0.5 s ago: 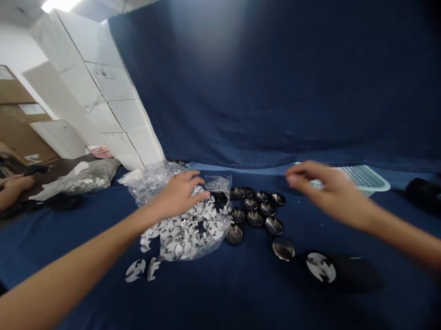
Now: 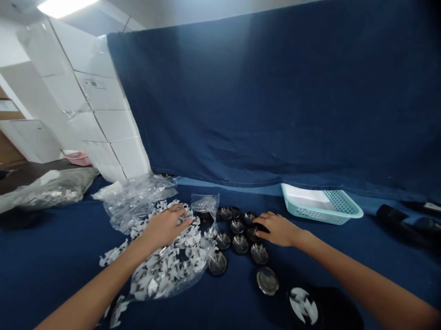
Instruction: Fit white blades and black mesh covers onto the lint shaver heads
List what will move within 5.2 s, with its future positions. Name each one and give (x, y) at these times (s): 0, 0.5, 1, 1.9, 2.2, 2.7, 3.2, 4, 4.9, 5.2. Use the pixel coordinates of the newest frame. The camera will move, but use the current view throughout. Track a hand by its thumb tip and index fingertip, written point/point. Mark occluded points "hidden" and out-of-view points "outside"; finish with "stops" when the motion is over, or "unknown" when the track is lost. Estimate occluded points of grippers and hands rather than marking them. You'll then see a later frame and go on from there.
black lint shaver body: (324, 309) (324, 309) (320, 308) (305, 271) (305, 274) (306, 272) (305, 265) (337, 250) (336, 256) (338, 249)
round black mesh cover: (267, 280) (267, 280) (267, 280) (294, 253) (296, 256) (296, 253) (281, 223) (276, 244) (282, 256) (284, 254)
left hand: (191, 219)/(187, 216) (184, 218)/(182, 221) (189, 211)/(186, 208) (310, 271)/(309, 245) (310, 272)/(310, 243) (307, 268)/(315, 244) (293, 228)/(293, 214) (287, 253)/(288, 233) (295, 262)/(296, 243) (299, 262)/(296, 241)
right hand: (258, 233)/(252, 223) (264, 226)/(256, 209) (318, 314)/(296, 275) (299, 279)/(302, 252) (298, 277)/(301, 252) (300, 278)/(303, 251) (303, 273)/(306, 242) (340, 237)/(314, 243) (344, 238)/(323, 242) (344, 236)/(325, 245)

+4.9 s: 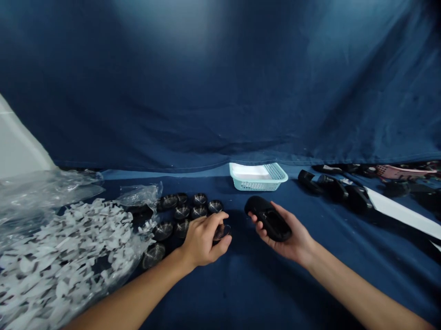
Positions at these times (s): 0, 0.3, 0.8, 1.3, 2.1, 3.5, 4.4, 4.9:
black lint shaver body: (267, 218) (269, 212) (255, 211) (247, 230) (248, 229) (236, 253) (253, 266) (246, 278)
round black mesh cover: (221, 231) (224, 229) (218, 211) (229, 213) (237, 217) (235, 226) (230, 247) (227, 251)
left hand: (227, 233)/(229, 215) (232, 232)/(231, 213) (222, 216)/(222, 204) (230, 218)/(240, 200) (237, 227)/(250, 211) (241, 240)/(246, 229) (248, 277)/(243, 213) (240, 292)/(225, 223)
right hand: (269, 201)/(254, 208) (269, 199)/(254, 210) (253, 218)/(252, 223) (242, 241)/(240, 217) (241, 241)/(240, 217) (249, 249)/(242, 208) (256, 227)/(247, 220) (225, 264)/(214, 253)

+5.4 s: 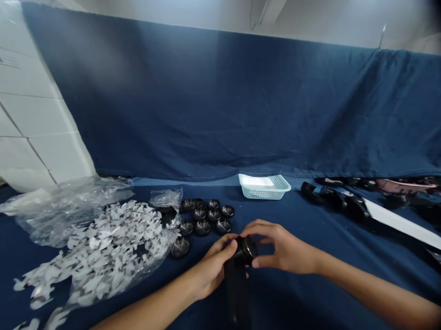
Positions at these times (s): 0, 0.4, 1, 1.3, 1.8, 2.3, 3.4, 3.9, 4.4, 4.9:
black lint shaver body: (236, 275) (233, 272) (231, 269) (231, 273) (234, 279) (221, 237) (226, 228) (201, 230) (207, 228) (235, 258)
round black mesh cover: (249, 248) (243, 243) (241, 240) (242, 244) (241, 242) hidden hidden hidden hidden (247, 232)
left hand: (238, 241)/(241, 240) (236, 236)/(236, 241) (228, 230)/(233, 238) (229, 232)/(233, 240) (230, 243)/(229, 244) (230, 241)/(219, 223) (220, 218)/(229, 225) (210, 223)/(208, 225) (217, 231)/(213, 219) (223, 232)/(248, 249)
right hand: (252, 263)/(239, 239) (244, 252)/(239, 235) (244, 225)/(247, 249) (239, 233)/(244, 252) (233, 243)/(234, 241) (233, 213)/(234, 233) (244, 222)/(240, 226) (218, 227)/(215, 231) (226, 226)/(223, 226) (250, 245)/(238, 227)

